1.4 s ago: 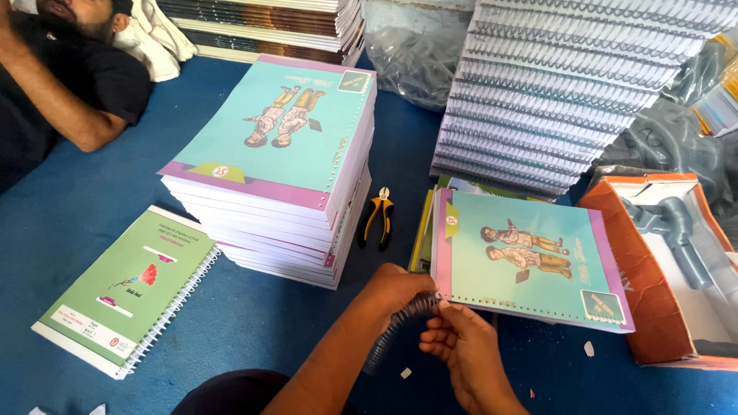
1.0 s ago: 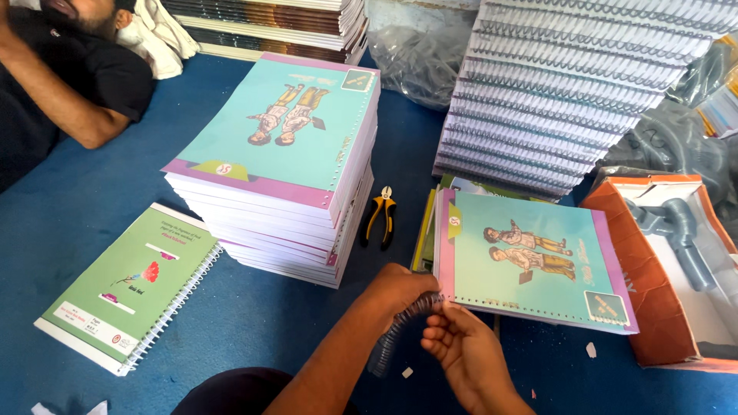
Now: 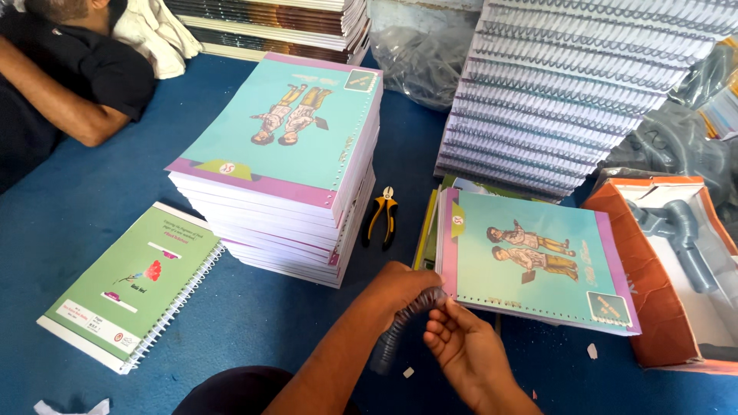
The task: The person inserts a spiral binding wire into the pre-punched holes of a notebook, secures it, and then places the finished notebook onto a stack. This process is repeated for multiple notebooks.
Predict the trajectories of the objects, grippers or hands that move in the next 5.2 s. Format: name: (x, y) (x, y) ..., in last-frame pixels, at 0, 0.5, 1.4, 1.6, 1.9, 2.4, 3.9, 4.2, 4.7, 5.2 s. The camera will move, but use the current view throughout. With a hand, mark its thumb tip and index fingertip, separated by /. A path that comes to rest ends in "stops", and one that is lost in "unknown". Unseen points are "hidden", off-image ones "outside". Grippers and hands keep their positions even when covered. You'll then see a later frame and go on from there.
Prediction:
right hand: (452, 301)/(440, 307) (468, 309)/(453, 323) (600, 291)/(605, 302) (601, 297)/(603, 311) (598, 302)/(609, 313) (467, 299)/(454, 310) (453, 300)/(438, 308) (451, 308)/(436, 316) (453, 303)/(438, 313) (455, 297)/(441, 308)

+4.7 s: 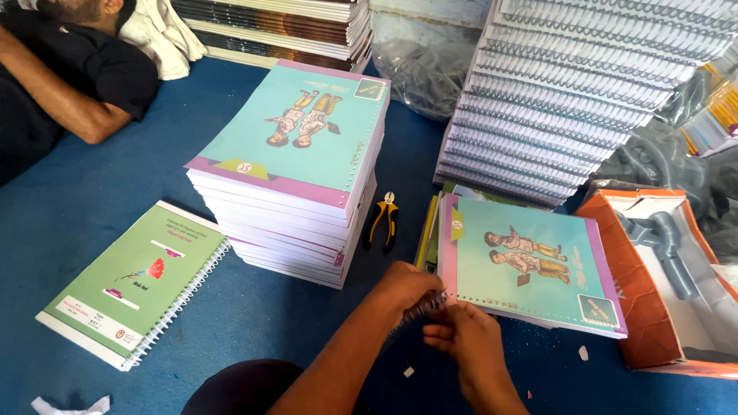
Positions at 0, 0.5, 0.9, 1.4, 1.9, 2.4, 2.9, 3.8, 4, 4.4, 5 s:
clear plastic spiral binding coil: (407, 317) (406, 317) (406, 316) (411, 321) (413, 322) (409, 318) (418, 323) (449, 307) stops
left hand: (441, 284)/(438, 289) (442, 283)/(439, 288) (442, 285)/(438, 286) (444, 284)/(442, 287) (442, 286)/(437, 294) (442, 286)/(439, 292) (444, 284)/(439, 290) (445, 281)/(443, 283) (450, 281)/(446, 281) (458, 270)/(452, 263) (470, 243)/(465, 238)
right hand: (453, 301)/(438, 312) (455, 296)/(441, 306) (454, 299)/(439, 306) (455, 302)/(449, 303) (460, 309)/(454, 305) (453, 305)/(450, 307) (461, 304)/(452, 305) (574, 298)/(573, 301) (617, 286)/(638, 296) (611, 274)/(602, 288) (609, 278)/(596, 278)

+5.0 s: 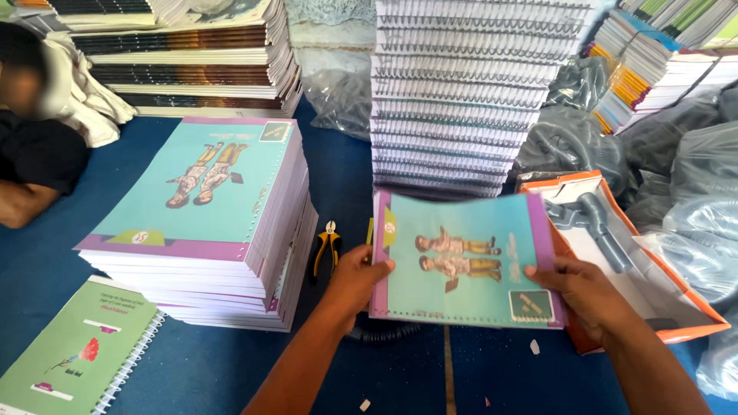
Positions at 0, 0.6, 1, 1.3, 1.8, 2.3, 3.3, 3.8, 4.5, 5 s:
teal and purple punched notebook: (462, 258) (467, 239) (468, 240) (469, 237) (462, 238) (455, 240) (467, 220) (466, 220) (469, 223) (496, 231)
left hand: (391, 263)/(390, 257) (382, 255)/(378, 234) (389, 246)/(379, 221) (388, 243)/(380, 225) (388, 242)/(384, 229) (388, 242)/(380, 227) (399, 222)/(393, 211) (401, 222)/(393, 207) (403, 227)/(397, 218) (413, 253)/(406, 235)
right hand: (530, 271)/(524, 271) (531, 265)/(527, 248) (530, 252)/(527, 240) (524, 257)/(526, 239) (462, 232)/(462, 155) (443, 223)/(436, 193) (510, 232)/(509, 219) (502, 233)/(498, 221) (503, 240)/(503, 225) (511, 257)/(510, 244)

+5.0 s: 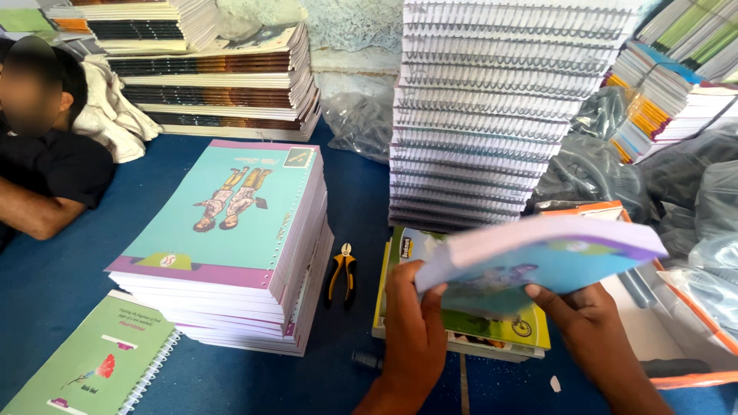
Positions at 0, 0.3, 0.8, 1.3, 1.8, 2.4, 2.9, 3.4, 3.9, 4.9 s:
teal and purple punched notebook: (519, 265) (539, 311) (558, 319) (562, 272) (566, 310) (566, 321) (576, 294) (496, 279) (490, 293) (473, 298)
left hand: (436, 287)/(428, 267) (478, 324)/(483, 311) (498, 341)/(504, 329) (453, 296)/(449, 275) (504, 337)/(527, 315) (511, 359)/(525, 355) (468, 306)/(476, 281) (444, 273)/(426, 245) (436, 304)/(431, 292) (470, 344)/(462, 333)
right hand: (533, 291)/(531, 277) (533, 274)/(531, 256) (547, 268)/(547, 248) (556, 289)/(564, 264) (557, 290)/(559, 263) (553, 278)/(553, 251) (558, 279)/(557, 250) (539, 281)/(537, 255) (502, 256)/(498, 232) (465, 265)/(446, 242)

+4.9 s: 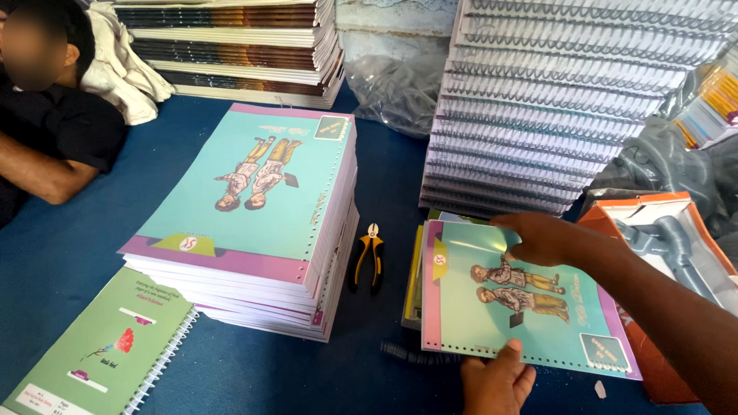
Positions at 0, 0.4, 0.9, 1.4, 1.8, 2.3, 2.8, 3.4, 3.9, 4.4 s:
clear plastic spiral binding coil: (420, 356) (420, 356) (420, 356) (420, 356) (420, 356) (420, 356) (432, 414) outside outside (373, 412)
left hand: (513, 343)/(501, 329) (514, 340)/(497, 334) (508, 334)/(510, 343) (506, 340)/(511, 344) (530, 393)/(510, 392) (482, 414)/(455, 353) outside/(461, 379) outside outside/(426, 381) (431, 378)/(428, 350)
right hand: (511, 257)/(489, 230) (508, 256)/(489, 227) (511, 258)/(488, 216) (519, 262)/(516, 221) (587, 341)/(592, 319) (574, 377)/(575, 355) (553, 392)/(555, 372) (479, 390)/(475, 413) (456, 381)/(448, 388) (447, 369)/(437, 369)

